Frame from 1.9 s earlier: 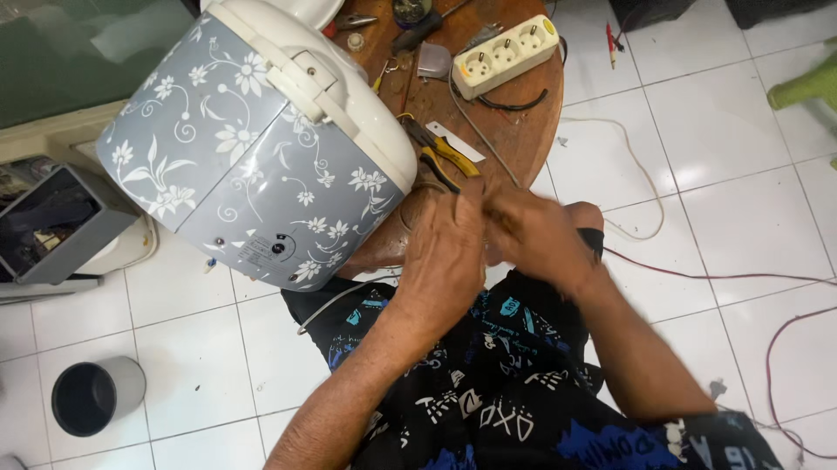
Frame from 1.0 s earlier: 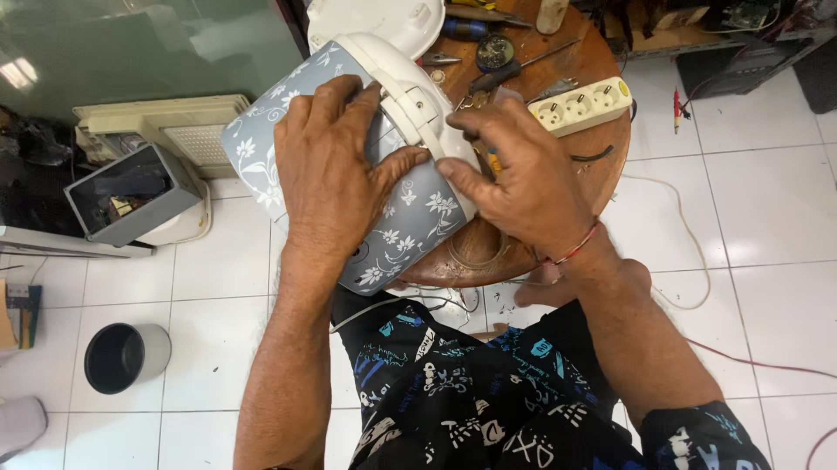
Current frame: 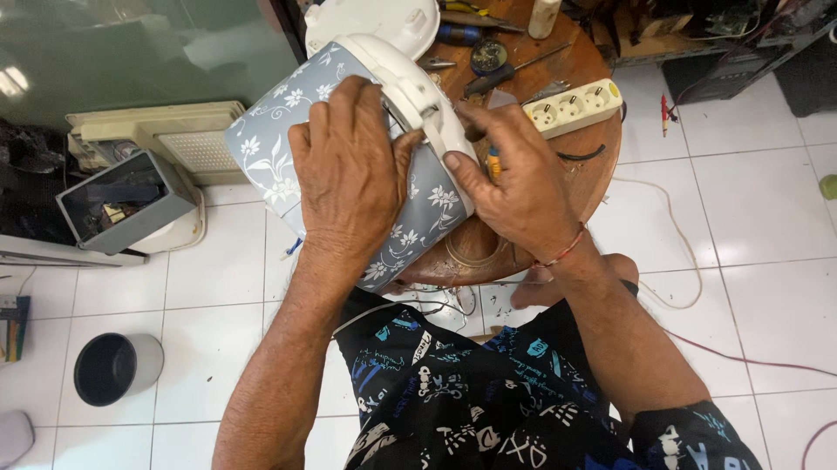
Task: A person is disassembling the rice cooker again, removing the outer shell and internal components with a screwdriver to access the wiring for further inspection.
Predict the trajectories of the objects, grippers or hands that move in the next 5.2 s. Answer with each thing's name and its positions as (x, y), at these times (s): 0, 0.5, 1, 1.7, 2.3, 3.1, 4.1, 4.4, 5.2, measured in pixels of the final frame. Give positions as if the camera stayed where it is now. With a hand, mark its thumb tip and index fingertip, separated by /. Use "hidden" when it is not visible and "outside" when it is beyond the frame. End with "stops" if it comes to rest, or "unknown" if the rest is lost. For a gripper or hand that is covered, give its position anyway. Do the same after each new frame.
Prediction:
grey floral rice cooker: (351, 159) (353, 156) (354, 153) (358, 165) (359, 167) (360, 168) (362, 154) (355, 155) (369, 166)
small white plastic hinge cover: (422, 97) (462, 108) (522, 149) (510, 155) stops
yellow screwdriver with blue cap: (494, 164) (521, 179) hidden hidden hidden hidden hidden hidden (486, 299)
left hand: (424, 127)/(373, 89) (448, 148)/(409, 82) (398, 174)/(320, 94) (426, 222)/(347, 137) (428, 225)/(351, 143) (431, 227)/(354, 147) (410, 157)/(326, 87) (413, 162)/(329, 92) (236, 132)/(291, 118)
right hand: (449, 155)/(460, 104) (468, 129)/(459, 112) (529, 165)/(540, 159) (489, 178)/(478, 153) (484, 189)/(473, 166) (482, 196)/(467, 165) (456, 160)/(472, 108) (441, 143)/(452, 102) (433, 268)/(483, 201)

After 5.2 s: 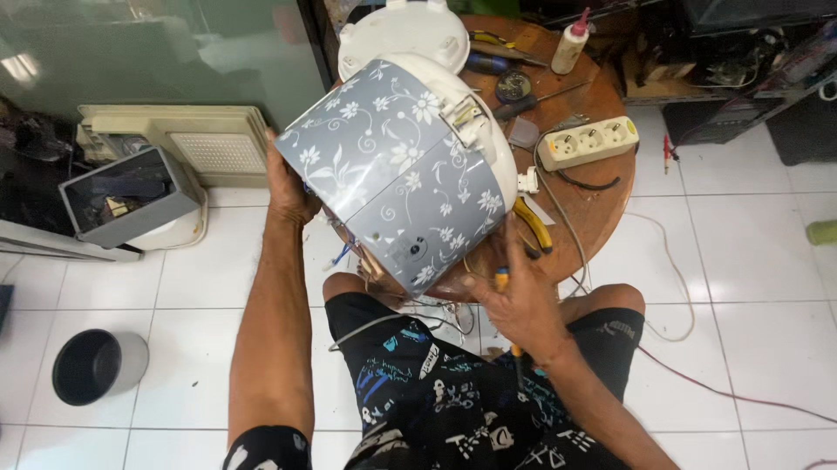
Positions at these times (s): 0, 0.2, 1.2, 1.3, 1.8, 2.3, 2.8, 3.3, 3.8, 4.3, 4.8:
grey floral rice cooker: (396, 172) (408, 155) (417, 148) (419, 148) (434, 153) (437, 150) (439, 149) (446, 141) (454, 139) (442, 137) (446, 137)
yellow screwdriver with blue cap: (507, 307) (511, 285) (535, 247) (563, 234) (519, 215) (528, 216) (522, 210) (538, 208) (558, 186) (556, 189) (549, 195)
left hand: (269, 131)/(320, 122) (259, 130)/(316, 112) (317, 129)/(328, 55) (320, 125)/(332, 53) (338, 130)/(354, 58) (376, 133)/(350, 51) (390, 146)/(355, 51) (392, 130)/(368, 46) (401, 129)/(381, 41) (403, 126)/(381, 40) (416, 126)/(399, 37)
right hand: (458, 274)/(507, 212) (474, 246)/(520, 186) (540, 189)/(514, 187) (582, 224)/(581, 188) (523, 244)/(548, 230) (530, 239)/(558, 230) (521, 235)/(549, 227) (532, 234)/(555, 218) (561, 213)/(574, 203) (561, 213)/(577, 204) (556, 217)/(578, 201)

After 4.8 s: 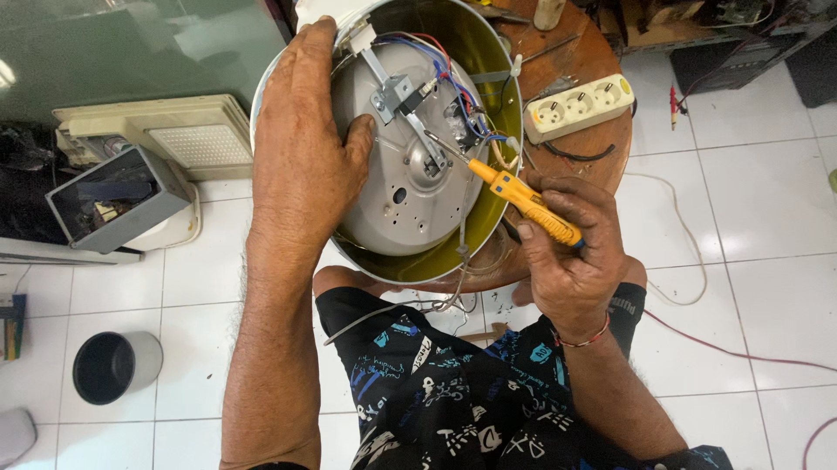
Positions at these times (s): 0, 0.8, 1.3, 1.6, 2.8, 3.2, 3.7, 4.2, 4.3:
grey floral rice cooker: (399, 136) (409, 145) (406, 142) (408, 142) (400, 143) (395, 144) (397, 145) (391, 187) (390, 188)
yellow screwdriver with blue cap: (518, 196) (492, 230) (472, 205) (472, 203) (454, 202) (446, 193) (446, 206) (472, 251) (479, 258)
left hand: (364, 125)/(326, 25) (357, 140)/(385, 98) (350, 136)/(373, 89) (351, 136)/(369, 79) (337, 139)/(354, 84) (332, 142)/(346, 88) (331, 145)/(351, 95) (360, 203)/(382, 171) (360, 219)/(389, 183)
right hand: (527, 220)/(549, 201) (510, 260)/(506, 221) (484, 232)/(485, 193) (484, 229)/(484, 191) (478, 212)/(451, 201) (448, 217)/(462, 183) (445, 233)/(454, 201) (477, 267)/(486, 247) (485, 272)/(489, 253)

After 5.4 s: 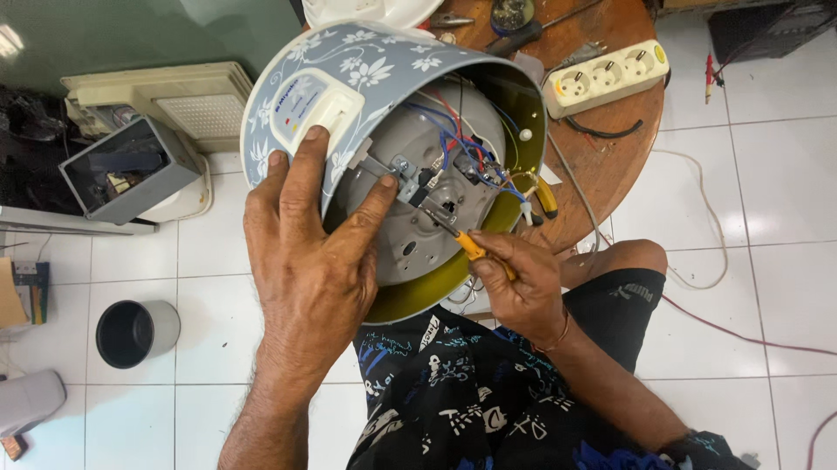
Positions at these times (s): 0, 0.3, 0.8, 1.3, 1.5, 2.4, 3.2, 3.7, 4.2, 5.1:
grey floral rice cooker: (396, 172) (391, 170) (393, 162) (390, 166) (385, 164) (398, 157) (380, 165) (352, 179) (337, 194) (336, 192)
yellow screwdriver with blue cap: (476, 251) (476, 249) (516, 255) (519, 242) (519, 237) (546, 171) (525, 140) (506, 171) (470, 171) (474, 128)
left hand: (354, 219)/(387, 179) (356, 203)/(384, 173) (355, 200)/(368, 150) (361, 199)/(373, 155) (357, 200)/(367, 157) (344, 183)/(351, 125) (334, 199)/(322, 159) (285, 240)/(243, 219) (282, 271)/(231, 266) (298, 269)/(249, 264)
right hand: (476, 263)/(475, 236) (477, 257)/(469, 230) (514, 274)/(527, 238) (519, 265)/(535, 227) (517, 260)/(531, 225) (549, 186)/(551, 152) (517, 160)/(560, 142) (498, 188)/(536, 173) (462, 197)/(501, 183) (473, 142)/(506, 113)

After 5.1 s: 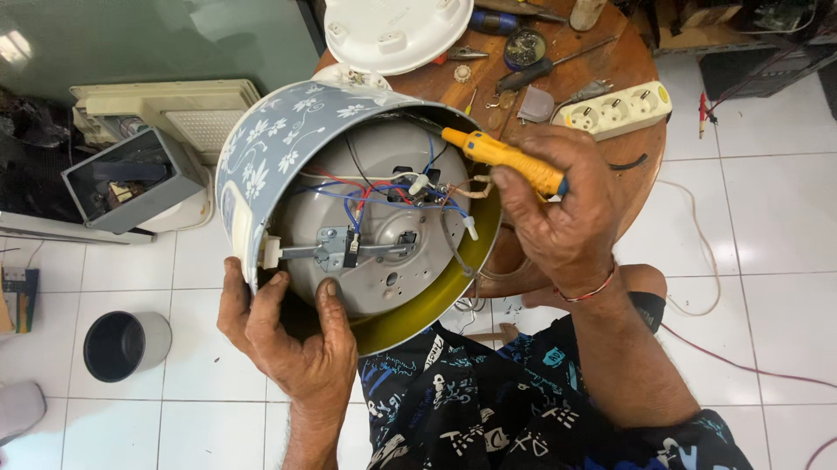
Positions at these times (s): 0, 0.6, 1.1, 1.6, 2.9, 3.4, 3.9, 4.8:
grey floral rice cooker: (361, 211) (358, 213) (357, 213) (357, 213) (352, 214) (350, 213) (346, 214) (336, 205)
yellow screwdriver with blue cap: (500, 157) (489, 161) (486, 165) (486, 167) (514, 182) (535, 185) (518, 198) (515, 196)
left hand: (320, 285)/(275, 279) (321, 286)/(277, 280) (321, 288)/(277, 283) (323, 287)/(281, 281) (300, 283)/(247, 275) (291, 282)/(234, 274) (281, 287)/(224, 280) (272, 259)/(217, 235)
right hand: (499, 170)/(530, 144) (488, 182)/(520, 152) (481, 184)/(514, 160) (480, 187)/(512, 163) (509, 197)/(541, 180) (543, 193)/(570, 176) (541, 198)/(554, 182) (461, 283)/(410, 242)

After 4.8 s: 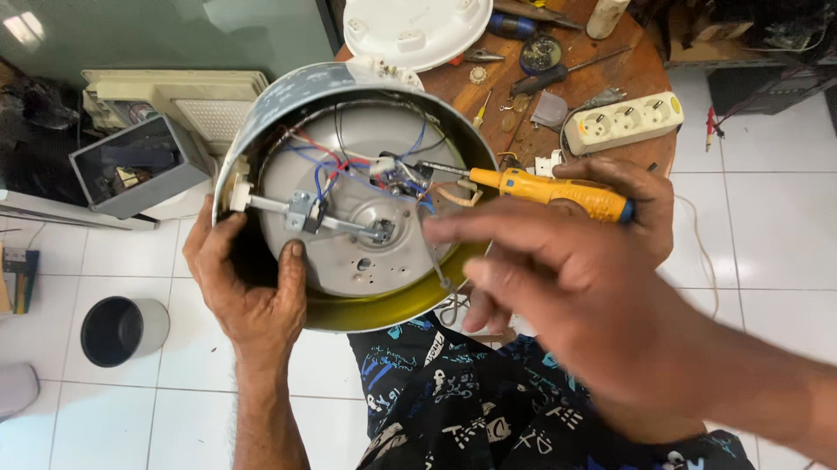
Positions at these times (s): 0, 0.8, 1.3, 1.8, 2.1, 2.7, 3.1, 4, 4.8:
grey floral rice cooker: (353, 196) (363, 143) (372, 145) (379, 135) (387, 139) (395, 123) stops
yellow screwdriver with blue cap: (539, 191) (489, 103) (466, 62) (584, 113) (583, 163) (587, 187) (604, 150) (573, 186) (573, 186)
yellow and black pliers: hidden (542, 209) (542, 209) (542, 209) (542, 209) (542, 209) (542, 209) (542, 209) (600, 212)
blue wire with white cap: hidden hidden hidden (543, 107) (557, 160) (517, 182) (516, 192) (523, 193) (515, 195)
left hand: (289, 245)/(237, 218) (285, 128)/(263, 70) (310, 97)/(311, 47) (313, 25)/(344, 33) (309, 53)/(313, 78) (528, 173)/(519, 171) (497, 191)/(514, 176) (517, 206)/(517, 189) (506, 205)/(512, 196)
right hand: (482, 273)/(432, 232) (399, 116)/(410, 65) (442, 87)/(444, 83) (539, 111)/(532, 114) (547, 164)/(545, 159) (537, 170)/(529, 175) (637, 122)/(632, 111) (525, 216)/(545, 195) (609, 201)/(600, 188)

